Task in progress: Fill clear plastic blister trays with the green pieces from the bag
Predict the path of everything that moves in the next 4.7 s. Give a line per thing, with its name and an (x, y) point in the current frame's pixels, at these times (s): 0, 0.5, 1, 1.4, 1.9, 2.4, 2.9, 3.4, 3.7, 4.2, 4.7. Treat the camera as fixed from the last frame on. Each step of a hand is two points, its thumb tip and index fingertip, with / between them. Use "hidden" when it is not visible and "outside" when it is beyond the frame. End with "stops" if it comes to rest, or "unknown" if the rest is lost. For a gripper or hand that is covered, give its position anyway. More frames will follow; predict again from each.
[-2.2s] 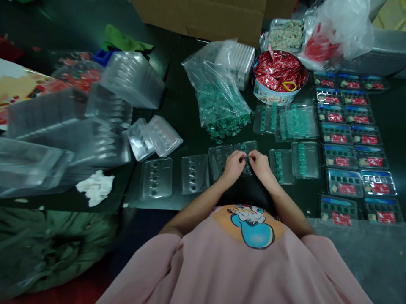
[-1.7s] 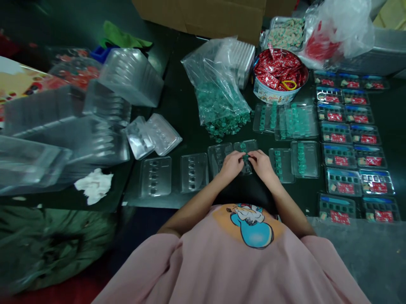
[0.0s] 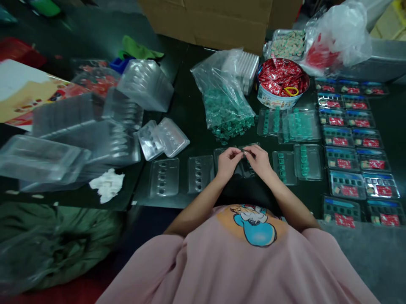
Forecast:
small green plastic piece: (242, 150) (247, 157) (244, 158) (245, 163) (251, 181) (253, 166) (253, 165) (252, 165) (253, 161) stops
small green plastic piece: hidden hidden hidden hidden hidden hidden hidden hidden hidden (225, 144) (248, 159)
left hand: (243, 154)/(241, 154) (246, 162)/(246, 156) (244, 162)/(241, 158) (246, 168)/(243, 164) (250, 184)/(250, 181) (251, 166)/(253, 165) (252, 167)/(253, 164) (249, 168)/(251, 169) (225, 147)/(228, 146) (226, 145)/(228, 145) (249, 164)/(243, 163)
right hand: (246, 152)/(242, 150) (247, 159)/(247, 158) (247, 159)/(244, 159) (247, 165)/(247, 167) (254, 181)/(253, 183) (257, 165)/(254, 166) (257, 166)/(252, 163) (254, 166)/(251, 164) (256, 161)/(254, 159) (256, 159)/(252, 158) (250, 161)/(248, 160)

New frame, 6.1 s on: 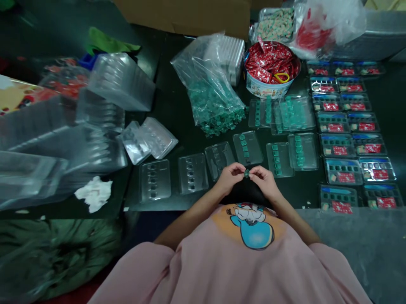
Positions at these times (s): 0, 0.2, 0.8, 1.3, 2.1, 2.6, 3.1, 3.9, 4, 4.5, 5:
clear blister tray with green pieces: (248, 149) (248, 149) (248, 149) (248, 149) (248, 149) (248, 149) (246, 147) (276, 139) (288, 117) (285, 109) (283, 111)
clear plastic blister tray: (220, 160) (220, 160) (220, 160) (220, 160) (220, 160) (220, 160) (220, 160) (220, 160) (220, 160) (220, 160) (211, 162)
small green plastic piece: (247, 173) (249, 163) (249, 161) (250, 160) (248, 160) (248, 161) (247, 159) hidden hidden hidden hidden
left hand: (245, 176)/(244, 172) (246, 165)/(247, 162) (244, 161)/(250, 159) (247, 162)/(250, 160) (246, 163)/(249, 162) (245, 162)/(248, 161) (245, 163)/(247, 163) (238, 162)/(242, 160) (239, 162)/(243, 160) (232, 160)/(235, 158) (216, 181)/(219, 174)
right hand: (250, 175)/(250, 175) (253, 163)/(250, 163) (254, 159)/(249, 159) (253, 161)/(250, 161) (252, 162)/(247, 159) (251, 162)/(247, 160) (254, 159)/(249, 155) (292, 137)/(287, 125) (299, 128)/(295, 115) (295, 106)/(296, 97) (228, 162)/(223, 159)

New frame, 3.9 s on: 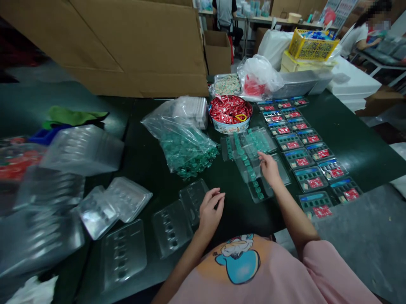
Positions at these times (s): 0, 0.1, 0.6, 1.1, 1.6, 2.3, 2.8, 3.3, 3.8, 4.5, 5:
clear blister tray with green pieces: (251, 166) (256, 147) (252, 140) (249, 144) stops
clear plastic blister tray: (195, 201) (195, 201) (195, 201) (189, 211) (209, 198) (211, 195) (217, 201) stops
clear plastic blister tray: (172, 228) (172, 228) (172, 228) (172, 228) (172, 228) (172, 228) (173, 218) (186, 212) (193, 206) stops
small green plastic piece: hidden hidden hidden hidden hidden hidden hidden hidden (219, 168) (212, 170) (210, 178)
left hand: (221, 198)/(225, 196) (222, 198)/(225, 196) (215, 199)/(218, 195) (203, 227)/(205, 218) (214, 220)/(216, 210) (217, 214)/(220, 207) (204, 194)/(202, 182) (184, 211)/(183, 202) (199, 193)/(196, 183) (206, 188)/(207, 181) (210, 181)/(209, 181)
right hand: (264, 162)/(257, 153) (267, 154)/(260, 144) (259, 137)/(257, 130) (212, 201)/(206, 200) (223, 203)/(226, 202) (219, 176)/(218, 176) (218, 177)/(217, 182) (216, 168)/(213, 166) (220, 169)/(217, 170) (213, 173)/(211, 171) (210, 177)/(209, 176)

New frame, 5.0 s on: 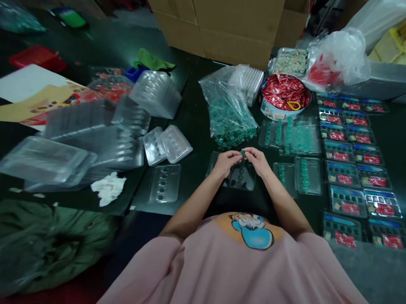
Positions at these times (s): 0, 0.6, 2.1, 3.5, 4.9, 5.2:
small green plastic piece: hidden hidden hidden (240, 135) (247, 163) (247, 168)
left hand: (243, 156)/(241, 156) (241, 158)/(240, 159) (244, 157)/(242, 153) (248, 163)/(246, 157) (245, 165)/(245, 163) (245, 171)/(247, 170)
right hand: (244, 153)/(242, 151) (242, 159)/(240, 156) (247, 155)/(245, 155) (244, 141)/(239, 136) (251, 162)/(250, 163) (254, 164)/(254, 164)

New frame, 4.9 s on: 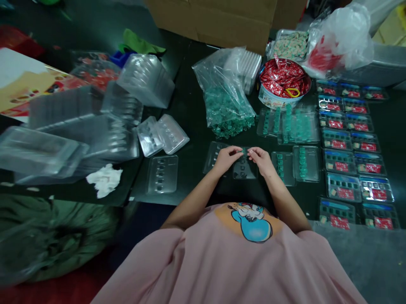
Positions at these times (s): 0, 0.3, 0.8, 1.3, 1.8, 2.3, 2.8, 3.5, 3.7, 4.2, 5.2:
small green plastic piece: hidden hidden hidden hidden (244, 132) (242, 139) (244, 146) (244, 148) (244, 148) (245, 148) (244, 160)
left hand: (243, 154)/(243, 152) (243, 160)/(245, 160) (244, 154)/(246, 154) (243, 158)/(245, 155) (234, 144)/(236, 138) (241, 142)/(240, 137) (242, 147)/(242, 146) (242, 150)/(243, 147) (243, 149)/(243, 148) (245, 151)/(245, 147) (246, 163)/(248, 161)
right hand: (249, 151)/(248, 152) (252, 153)/(252, 154) (252, 153)/(251, 154) (245, 139)/(242, 134) (245, 136)/(242, 131) (241, 144)/(239, 139) (244, 147)/(241, 146) (243, 149)/(245, 150) (243, 149)/(248, 150) (245, 150)/(244, 151) (249, 148)/(247, 146)

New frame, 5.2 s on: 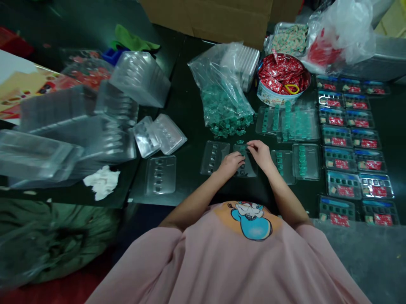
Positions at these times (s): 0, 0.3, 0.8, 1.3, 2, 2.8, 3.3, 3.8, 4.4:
small green plastic piece: hidden (241, 135) (238, 138) (239, 144) (240, 148) (241, 154) (241, 160) (240, 162) hidden
left hand: (245, 162)/(247, 160) (247, 161)/(247, 158) (237, 141)/(235, 135) (238, 147)/(238, 142) (239, 149)/(236, 147) (239, 158)/(241, 154) (238, 163)/(243, 161) (241, 162)/(242, 162) (243, 155)/(243, 151)
right hand: (248, 147)/(245, 145) (241, 142)/(239, 141) (240, 139)/(240, 139) (240, 147)/(240, 145) (244, 147)/(245, 150) (248, 152)/(250, 152) (249, 155)/(248, 155) (252, 150)/(246, 149) (243, 134)/(240, 131)

